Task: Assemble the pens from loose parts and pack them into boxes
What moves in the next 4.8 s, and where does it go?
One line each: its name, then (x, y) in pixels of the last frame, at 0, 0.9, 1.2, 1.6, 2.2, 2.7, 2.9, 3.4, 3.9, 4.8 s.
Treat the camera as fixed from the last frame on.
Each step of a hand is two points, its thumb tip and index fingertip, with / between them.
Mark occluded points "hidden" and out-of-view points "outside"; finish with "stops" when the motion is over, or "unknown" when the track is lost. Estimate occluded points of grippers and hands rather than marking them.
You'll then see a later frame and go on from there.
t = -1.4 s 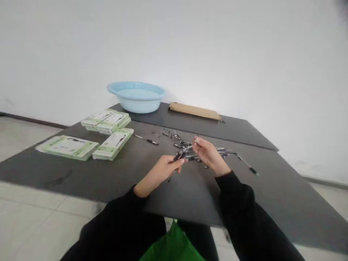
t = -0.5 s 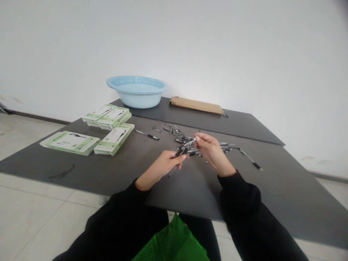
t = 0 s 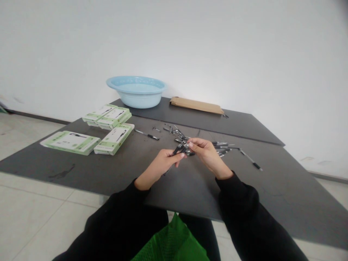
pair of black gel pens: (178, 150) (174, 150) (175, 151) (176, 151) (192, 139) (188, 142) stops
left hand: (185, 154)/(181, 163) (183, 153)/(178, 157) (179, 149)/(179, 157) (182, 153)/(184, 159) (197, 139)/(195, 143) (197, 145)/(195, 150) (196, 145)/(192, 149) (196, 141)/(194, 145) (196, 143)/(193, 146) (195, 143)/(193, 148)
right hand: (189, 145)/(186, 144) (187, 144)/(185, 144) (187, 145)/(185, 145) (187, 145)/(186, 144) (204, 132)/(202, 136) (202, 134)/(200, 137) stops

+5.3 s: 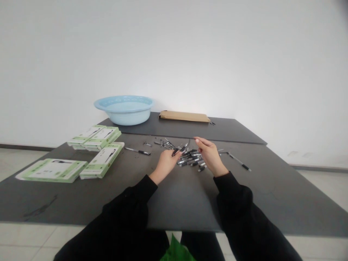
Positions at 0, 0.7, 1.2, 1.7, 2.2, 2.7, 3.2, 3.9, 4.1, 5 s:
pair of black gel pens: (176, 152) (178, 155) (178, 155) (179, 156) (179, 155) (180, 156) (179, 156) (180, 156) (179, 156) (138, 139)
left hand: (181, 153)/(180, 159) (183, 155)/(181, 162) (184, 155)/(181, 162) (184, 156)/(182, 163) (185, 156)/(183, 162) (185, 157)/(183, 162) (184, 157)/(184, 161) (185, 157)/(184, 162) (183, 156)/(182, 162) (143, 141)/(145, 147)
right hand: (195, 140)/(194, 139) (188, 145)/(185, 145) (183, 150)/(184, 154) (183, 152)/(186, 154) (184, 152)/(184, 149) (184, 152)/(185, 154) (185, 151)/(184, 152) (184, 152)/(185, 152) (183, 151)/(185, 154) (160, 143)/(164, 140)

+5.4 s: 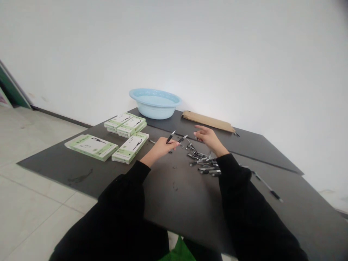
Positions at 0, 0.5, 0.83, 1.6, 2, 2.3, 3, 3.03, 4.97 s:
pair of black gel pens: (172, 139) (180, 149) (182, 150) (170, 138) (163, 135) (171, 141) (188, 157) (188, 158) (153, 146)
capped black gel pen: (153, 142) (153, 142) (153, 142) (153, 142) (153, 142) (153, 142) (153, 142) (153, 142) (160, 154)
clear pen cap: (196, 135) (199, 146) (199, 146) (184, 134) (174, 131) (182, 137) hidden hidden hidden
clear pen cap: hidden hidden hidden (180, 144) (178, 140) (194, 129) (197, 153) (196, 154) hidden
left hand: (179, 144)/(176, 150) (189, 154)/(183, 161) (189, 154)/(183, 161) (175, 141)/(174, 146) (168, 137)/(168, 143) (177, 143)/(174, 150) (193, 161)/(186, 168) (192, 160)/(186, 168) (154, 151)/(149, 144)
right hand: (193, 133)/(193, 129) (204, 143)/(203, 141) (203, 143)/(203, 141) (187, 138)/(186, 134) (178, 144)/(177, 144) (192, 129)/(189, 126) (198, 152)/(197, 149) (197, 152)/(196, 150) (164, 153)/(160, 153)

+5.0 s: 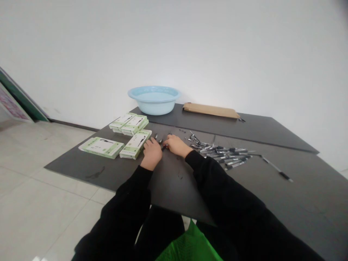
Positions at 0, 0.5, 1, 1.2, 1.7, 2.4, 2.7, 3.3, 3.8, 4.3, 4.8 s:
capped black gel pen: (164, 147) (161, 140) (158, 148) stops
clear pen barrel with black grip: (277, 169) (277, 169) (275, 165) (274, 163) (229, 149) (216, 157) (210, 161) (216, 159) (207, 152) (209, 153) (214, 155)
thin ink refill: hidden hidden (254, 154) (254, 154) (254, 154) (254, 154) (254, 154) (257, 153) (262, 141) (232, 148) (240, 148)
left hand: (158, 145)/(152, 139) (165, 147)/(157, 138) (186, 143)/(182, 130) (209, 146)/(214, 142) (214, 153)/(211, 161) (202, 145)/(203, 149) (215, 156)/(214, 165) (218, 163)/(219, 163) (213, 150)/(213, 155) (217, 155)/(212, 161) (220, 158)/(217, 163)
right hand: (168, 146)/(164, 147) (204, 150)/(196, 151) (273, 167)/(276, 167) (273, 165)/(270, 166) (232, 148)/(228, 142) (237, 148)/(232, 147) (224, 156)/(218, 157) (260, 153)/(257, 151) (262, 146)/(258, 146) (230, 150)/(228, 147) (238, 145)/(232, 150)

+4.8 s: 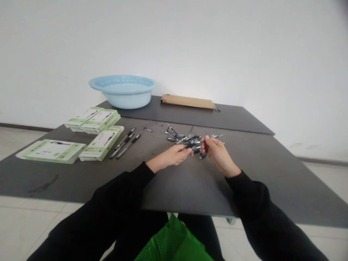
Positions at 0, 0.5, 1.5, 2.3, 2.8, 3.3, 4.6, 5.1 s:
clear pen barrel with black grip: (186, 148) (188, 148) (188, 152) (190, 152) (190, 153) (190, 153) (181, 139) (182, 141)
thin ink refill: (210, 138) (220, 135) (222, 136) (224, 138) (224, 138) (224, 139) (190, 133) (190, 133)
left hand: (192, 150)/(191, 155) (191, 152)/(191, 156) (191, 154)/(189, 161) (191, 155)/(188, 164) unknown
right hand: (208, 135)/(203, 141) (224, 130)/(217, 136) (228, 132)/(221, 138) (229, 134)/(222, 139) (229, 135)/(221, 139) (229, 136)/(221, 141) (222, 143)/(217, 142) (225, 144)/(217, 143)

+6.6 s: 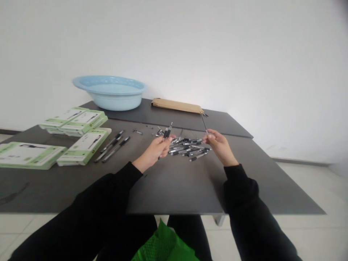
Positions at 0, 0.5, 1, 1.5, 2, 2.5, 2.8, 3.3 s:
clear pen barrel with black grip: (165, 137) (169, 141) (171, 144) (173, 146) (174, 149) (170, 143) (166, 137) (168, 139)
thin ink refill: (170, 128) (177, 133) hidden hidden hidden hidden hidden hidden
thin ink refill: (206, 128) (186, 144) (206, 134) (203, 138) (203, 137) (177, 136) (172, 129) (174, 131)
left hand: (173, 139)/(175, 139) (177, 145)/(174, 151) (172, 146)/(174, 142) (174, 149)/(176, 145) (175, 151)/(177, 149) (174, 144)/(173, 149) (164, 135)/(170, 144) (166, 138)/(171, 147)
right hand: (209, 135)/(207, 132) (178, 146)/(177, 146) (207, 132)/(201, 135) (202, 138)/(196, 141) (202, 138)/(196, 141) (200, 138)/(196, 136) (210, 139)/(211, 140) (207, 155)/(206, 153)

